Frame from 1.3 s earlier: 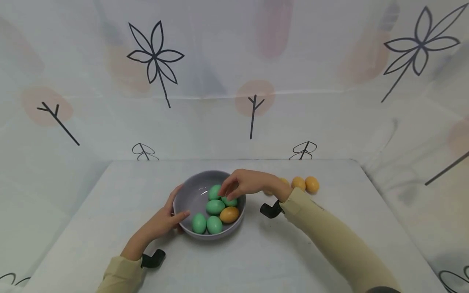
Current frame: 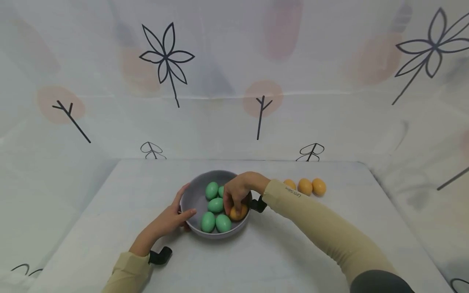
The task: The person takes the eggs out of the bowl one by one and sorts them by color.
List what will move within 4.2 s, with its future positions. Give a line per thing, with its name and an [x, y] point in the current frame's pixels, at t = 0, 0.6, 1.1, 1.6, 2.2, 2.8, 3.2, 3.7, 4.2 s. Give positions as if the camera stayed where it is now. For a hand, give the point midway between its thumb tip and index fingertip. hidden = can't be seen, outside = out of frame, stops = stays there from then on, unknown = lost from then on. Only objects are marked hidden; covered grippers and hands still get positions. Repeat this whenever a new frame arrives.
yellow egg: [238, 212] [239, 209] [245, 202] [267, 193] [305, 188] [326, 181] [331, 180] [333, 183] [334, 186]
right hand: [240, 216] [241, 212] [248, 202] [270, 192] [309, 184] [332, 177] [337, 175] [339, 178] [338, 181]

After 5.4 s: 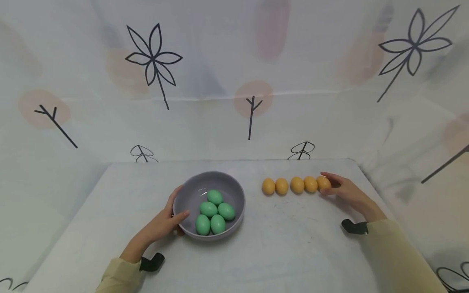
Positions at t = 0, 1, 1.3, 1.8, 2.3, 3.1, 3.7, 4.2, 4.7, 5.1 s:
green egg: [215, 197] [215, 197] [215, 197] [215, 197] [215, 197] [215, 197] [215, 197] [213, 197] [215, 191] [218, 186]
right hand: [329, 183] [331, 168] [312, 171] [267, 178] [230, 175] [208, 185] [214, 199] [215, 199] [217, 190] [219, 186]

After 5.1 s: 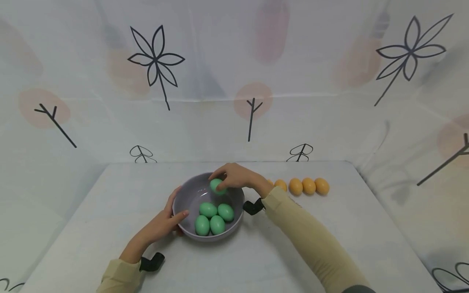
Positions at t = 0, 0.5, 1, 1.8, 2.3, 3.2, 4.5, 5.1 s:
green egg: [218, 186] [227, 181] [246, 181] [260, 198] [267, 212] [270, 219] [280, 219] [280, 219]
right hand: [219, 186] [230, 180] [248, 179] [263, 198] [272, 211] [276, 217] [276, 197] [265, 190]

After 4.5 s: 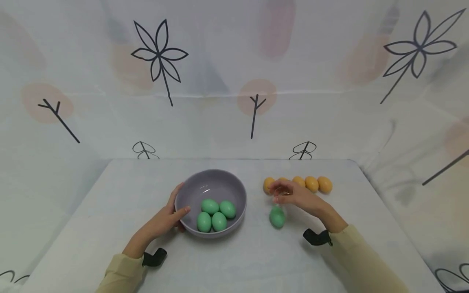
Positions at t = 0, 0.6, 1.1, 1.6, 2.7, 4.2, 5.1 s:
green egg: [210, 207] [210, 207] [210, 207] [210, 207] [210, 207] [209, 189] [257, 181]
right hand: [278, 195] [268, 188] [242, 185] [211, 188] [211, 206] [210, 188] [262, 177]

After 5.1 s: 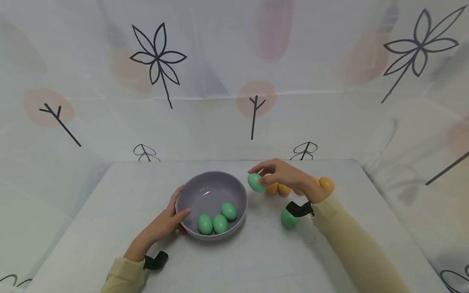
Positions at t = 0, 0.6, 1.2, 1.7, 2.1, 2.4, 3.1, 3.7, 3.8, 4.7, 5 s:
green egg: [256, 182] [288, 187] [302, 201] [303, 211] [303, 214] [303, 214] stops
right hand: [262, 179] [296, 184] [309, 198] [310, 206] [310, 207] [310, 209] [308, 210] [311, 202] [308, 197] [244, 182] [223, 185]

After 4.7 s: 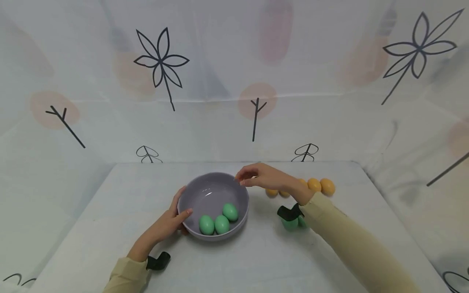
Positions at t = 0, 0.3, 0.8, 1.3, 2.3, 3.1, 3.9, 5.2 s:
green egg: [230, 212] [230, 212] [230, 212] [230, 212] [232, 212] [246, 202] [291, 193] [322, 206]
right hand: [245, 183] [225, 186] [215, 198] [227, 211] [235, 213] [252, 201] [296, 196] [326, 203]

